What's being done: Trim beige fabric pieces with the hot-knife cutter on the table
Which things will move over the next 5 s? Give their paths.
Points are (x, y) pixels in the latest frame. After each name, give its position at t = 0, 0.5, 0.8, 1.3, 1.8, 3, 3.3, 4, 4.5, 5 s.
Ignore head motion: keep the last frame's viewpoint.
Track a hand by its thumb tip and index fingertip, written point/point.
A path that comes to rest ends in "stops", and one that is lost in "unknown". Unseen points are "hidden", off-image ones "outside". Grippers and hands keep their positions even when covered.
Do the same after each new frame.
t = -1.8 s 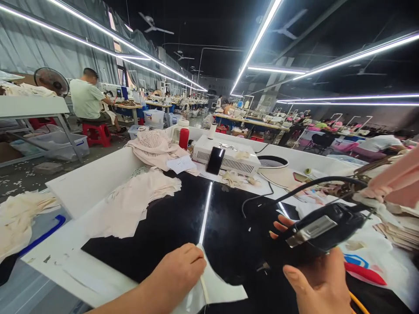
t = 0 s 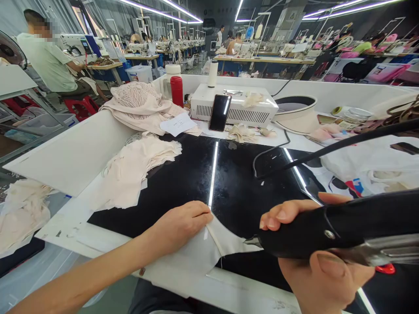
black hot-knife cutter: (347, 229) (323, 223) (307, 178) (277, 166) (277, 164) (295, 184) (277, 172) (282, 176) (293, 183) (347, 207)
beige fabric piece: (203, 253) (202, 253) (199, 254) (196, 256) (195, 256) (198, 260) (198, 258) (198, 259) (198, 260) (203, 254)
left hand: (199, 220)/(213, 220) (199, 225)/(211, 223) (199, 225)/(210, 223) (199, 227)/(207, 225) (199, 227)/(207, 224) (194, 232)/(205, 227) (194, 232)/(205, 227) (193, 231)/(203, 227) (189, 231)/(203, 229) (195, 230)/(206, 227)
right hand: (318, 245)/(323, 197) (305, 234)/(316, 191) (257, 194)/(270, 166) (234, 186)/(246, 166) (232, 186)/(247, 163) (243, 206)/(258, 173) (233, 192)/(246, 174) (235, 193)/(247, 174) (239, 200)/(254, 174) (294, 218)/(309, 184)

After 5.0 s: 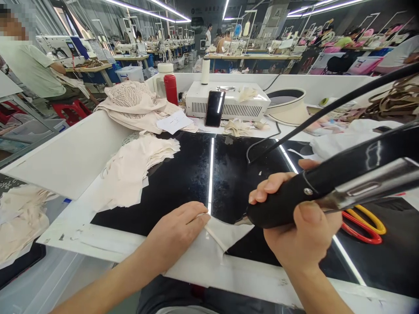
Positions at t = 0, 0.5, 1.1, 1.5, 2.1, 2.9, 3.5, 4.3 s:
black hot-knife cutter: (340, 179) (379, 190) (323, 172) (302, 172) (336, 199) (340, 210) (333, 221) (346, 205)
beige fabric piece: (209, 244) (217, 243) (213, 249) (214, 251) (218, 245) (206, 234) stops
left hand: (199, 222)/(210, 218) (212, 228)/(219, 228) (212, 237)/(220, 230) (213, 237)/(220, 229) (210, 236)/(219, 231) (223, 251)/(233, 242) (223, 252)/(235, 241) (217, 252)/(237, 241)
right hand: (295, 194)/(305, 164) (302, 207)/(309, 173) (261, 192)/(268, 171) (257, 197)/(265, 165) (297, 223)/(297, 180) (323, 231)/(315, 179) (343, 255)/(328, 190) (312, 227)/(309, 180)

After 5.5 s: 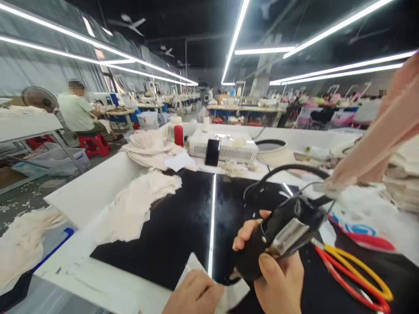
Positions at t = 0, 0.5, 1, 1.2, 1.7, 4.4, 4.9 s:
black hot-knife cutter: (282, 234) (295, 221) stops
beige fabric piece: (213, 283) (199, 265) (185, 247) (177, 236) (196, 204) (210, 195) (210, 195)

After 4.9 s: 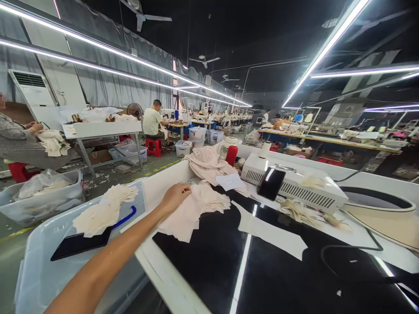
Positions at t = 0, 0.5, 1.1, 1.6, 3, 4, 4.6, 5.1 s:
beige fabric piece: (191, 206) (202, 220) (232, 292) (226, 286) (212, 306) (238, 272) (247, 280) (247, 283)
left hand: (194, 191)/(190, 192) (206, 214)/(200, 214) (241, 275)/(232, 270) (241, 263)/(229, 273) (233, 272)/(222, 275) outside/(257, 303) (244, 288)/(248, 287) (239, 261)/(241, 265)

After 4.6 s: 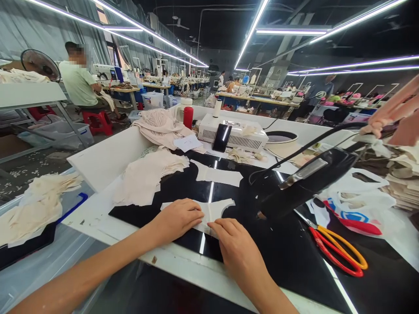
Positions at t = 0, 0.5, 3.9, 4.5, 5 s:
black hot-knife cutter: (308, 183) (308, 183) (310, 211) (305, 208) (305, 213)
beige fabric piece: (204, 215) (205, 216) (197, 221) (199, 213) (199, 213)
left hand: (201, 220)/(205, 219) (197, 205)/(199, 207) (217, 311)/outside (220, 244)/(217, 244) (220, 240)/(218, 243)
right hand: (225, 232)/(207, 224) (217, 241)/(203, 234) (266, 217)/(279, 200) (259, 211)/(274, 197) (260, 217)/(273, 200)

